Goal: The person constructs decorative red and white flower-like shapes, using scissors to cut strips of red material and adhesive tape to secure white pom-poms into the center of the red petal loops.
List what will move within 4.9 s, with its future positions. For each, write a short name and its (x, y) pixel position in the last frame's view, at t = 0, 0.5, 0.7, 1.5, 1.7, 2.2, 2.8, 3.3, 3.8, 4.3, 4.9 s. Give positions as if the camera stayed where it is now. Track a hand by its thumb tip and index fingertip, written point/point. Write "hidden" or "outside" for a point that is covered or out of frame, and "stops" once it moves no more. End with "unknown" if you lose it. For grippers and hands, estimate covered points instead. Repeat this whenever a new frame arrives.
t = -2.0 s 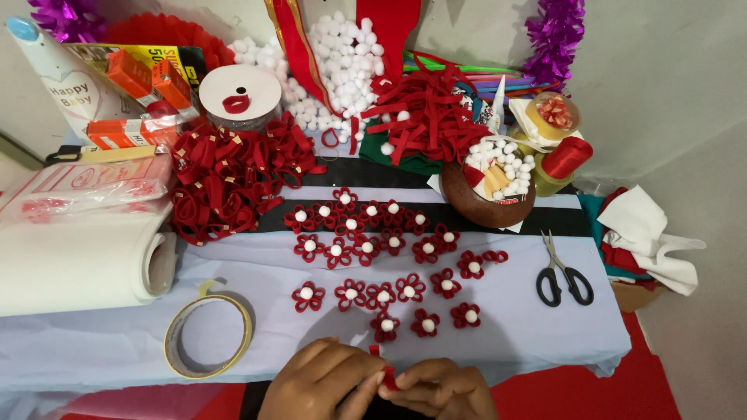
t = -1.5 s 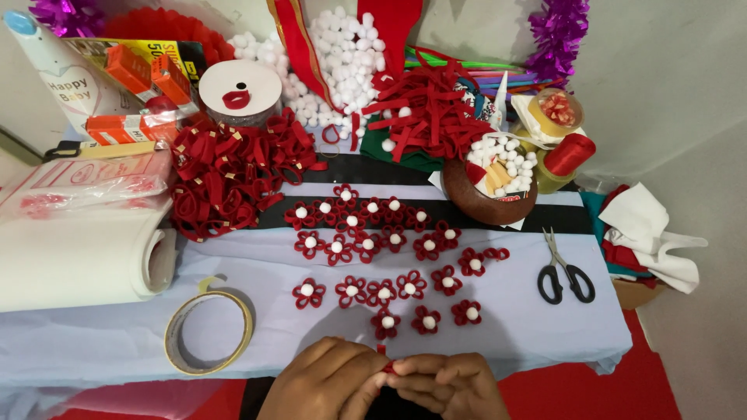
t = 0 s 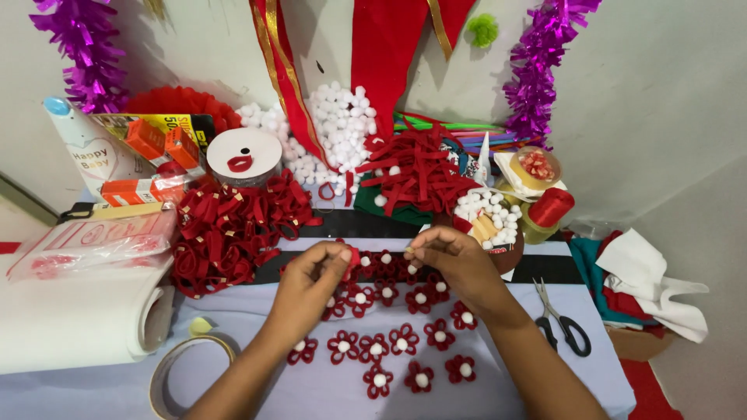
red felt petal loop: (351, 257) (375, 255) (364, 258) (366, 259) (388, 260) (400, 237) (397, 246) (397, 251) (403, 253) (398, 251) (399, 262)
small yellow tape piece: (410, 253) (411, 265) (409, 265) (412, 344) (445, 294) (414, 228) (405, 245) (403, 236) (407, 240) (411, 244) (404, 244)
left hand: (347, 255)/(353, 265) (368, 253)/(374, 259) (358, 257)/(365, 263) (358, 258)/(363, 266) (380, 256)/(386, 264) (397, 236)/(395, 245) (393, 246)/(393, 246) (394, 254)/(394, 252) (397, 262)/(395, 252) (391, 257)/(392, 252) (398, 268)/(395, 263)
right hand: (416, 251)/(412, 248) (412, 251)/(409, 253) (414, 247)/(409, 250) (425, 339)/(413, 333) (452, 293)/(449, 281) (427, 230)/(419, 231) (413, 245)/(410, 242) (412, 249)/(403, 242) (409, 257)/(408, 256) (420, 247)/(416, 232) (407, 264)/(412, 224)

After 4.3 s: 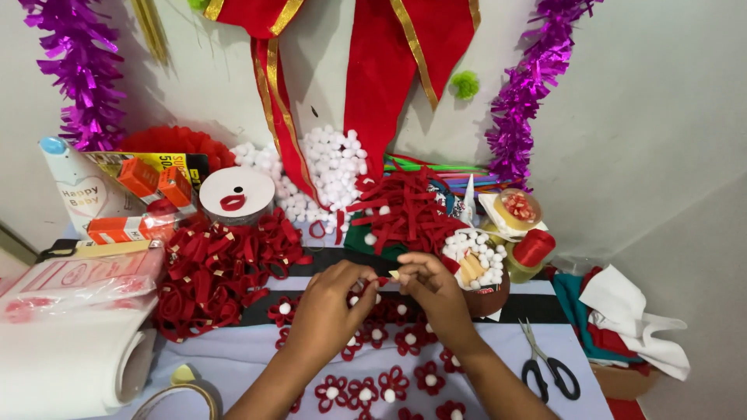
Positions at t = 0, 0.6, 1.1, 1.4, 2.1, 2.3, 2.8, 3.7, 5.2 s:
small yellow tape piece: (394, 274) (388, 273) (396, 259) (396, 267) (388, 287) hidden hidden hidden hidden
left hand: (375, 287)/(376, 282) (381, 298)/(379, 293) (382, 297)/(378, 293) (381, 292)/(379, 288) (379, 290)/(377, 287) (378, 292)/(377, 290) (381, 296)/(381, 294) (382, 290)/(382, 287) (364, 270)/(375, 237)
right hand: (403, 277)/(400, 262) (390, 294)/(395, 254) (391, 293)/(405, 252) (401, 283)/(407, 254) (397, 294)/(387, 273) (395, 296)/(385, 276) (394, 296)/(386, 276) (392, 285)/(387, 281) (394, 280)/(396, 278)

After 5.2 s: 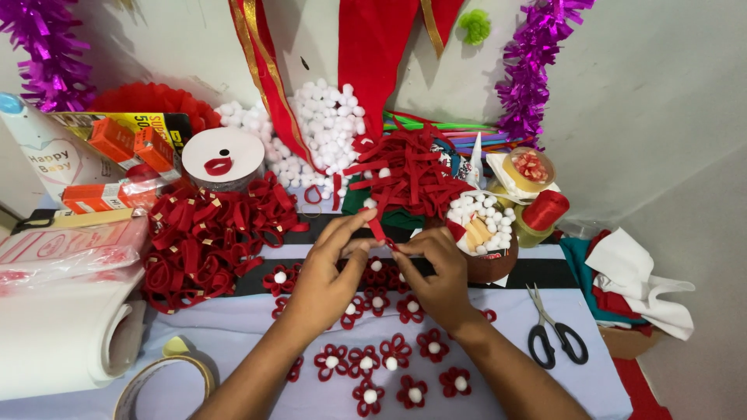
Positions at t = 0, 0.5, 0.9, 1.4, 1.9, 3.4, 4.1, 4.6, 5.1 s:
red felt petal loop: (392, 246) (393, 248) (393, 248) (478, 274) (473, 371) (480, 326) stops
short red felt strip: (377, 229) (380, 232) (379, 233) (354, 227) (357, 285) outside outside stops
left hand: (364, 244)/(376, 209) (368, 249)/(381, 213) (369, 247)/(380, 214) (345, 243)/(351, 211) (343, 318)/(358, 273) outside outside stops
right hand: (396, 253)/(399, 251) (394, 253)/(397, 249) (396, 250)/(398, 244) (491, 282)/(486, 278) (476, 381)/(479, 381) (481, 338)/(483, 328) (482, 333)/(485, 323) (479, 336)/(484, 323) (478, 333)/(481, 328)

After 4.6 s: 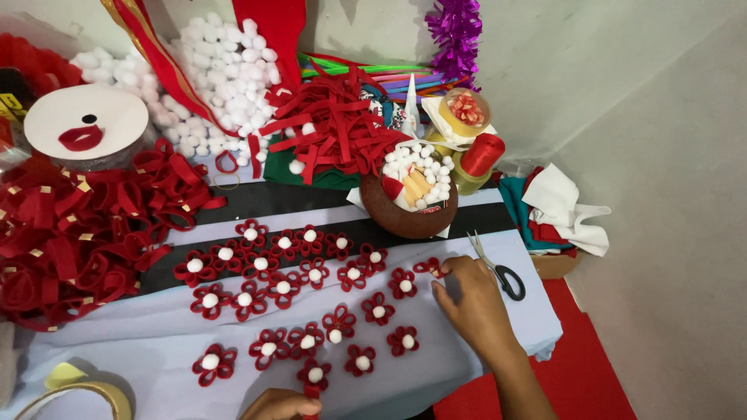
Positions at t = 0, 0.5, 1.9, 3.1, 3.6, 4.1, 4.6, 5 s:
short red felt strip: (312, 409) (313, 410) hidden (335, 401) (472, 314) (465, 315) (460, 307) (451, 303)
left hand: outside/(319, 407) outside/(323, 409) outside/(319, 419) outside/(312, 382) (183, 339)/(191, 308) (197, 285)/(216, 248) (196, 286)/(220, 248) (166, 354)/(145, 304)
right hand: (435, 285)/(439, 271) (434, 282)/(435, 277) (431, 263)/(431, 258) (330, 406)/(335, 408) (484, 311)/(482, 313) (478, 303)/(473, 307) (470, 295)/(472, 301) (513, 286)/(528, 276)

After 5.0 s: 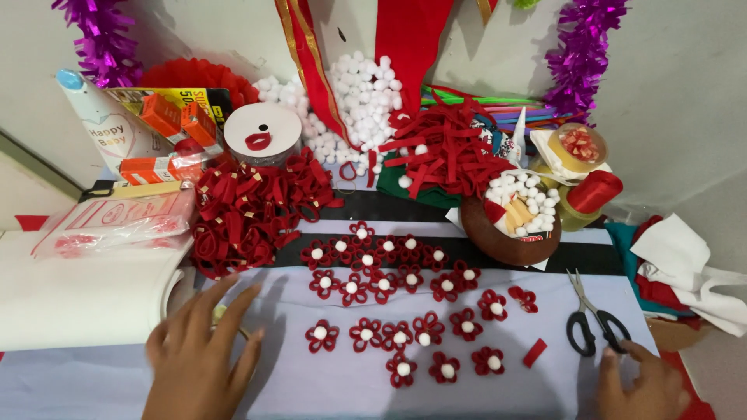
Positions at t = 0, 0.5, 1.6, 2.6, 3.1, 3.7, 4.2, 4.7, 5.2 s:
black-handled scissors: (589, 313) (589, 313) (574, 369) (433, 361) (475, 392) outside stops
roll of yellow tape: (219, 362) (203, 359) (324, 377) outside outside outside outside stops
left hand: (260, 334)/(253, 288) (258, 377)/(198, 317) (307, 369)/(319, 357) outside/(378, 401) outside/(384, 401) outside/(389, 393) outside/(392, 396) stops
right hand: (601, 350)/(623, 343) (576, 335)/(604, 336) (562, 361)/(548, 363) (405, 390)/(412, 389) (473, 373)/(456, 382) outside outside outside outside

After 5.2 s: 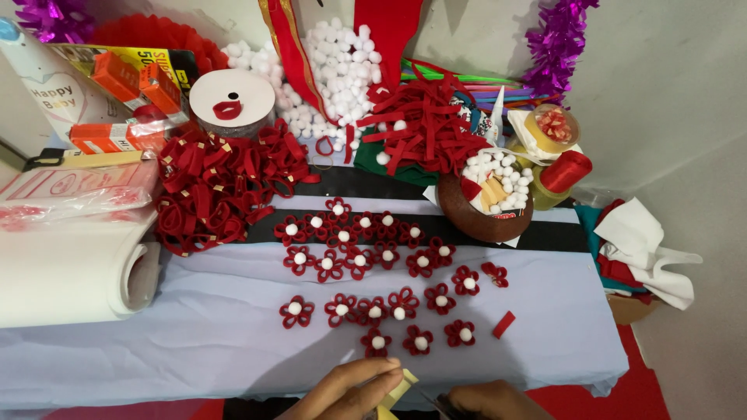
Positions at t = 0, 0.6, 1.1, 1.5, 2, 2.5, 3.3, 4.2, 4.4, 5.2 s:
black-handled scissors: (440, 406) (439, 408) (442, 407) (462, 402) (489, 395) (500, 389) (504, 389) (424, 408) (410, 411) (578, 313)
roll of yellow tape: (381, 414) (380, 415) (381, 414) (386, 407) (358, 412) (358, 418) (325, 419) (213, 330) stops
small yellow tape piece: hidden hidden hidden hidden hidden hidden (424, 396) (398, 386) (393, 384) (364, 378)
left hand: outside/(403, 379) outside/(404, 379) outside/(404, 380) (370, 416)/(413, 375) outside/(405, 376) outside/(418, 386) outside/(395, 370) (312, 360)/(297, 311) (386, 387)/(385, 367) (357, 380)/(367, 393)

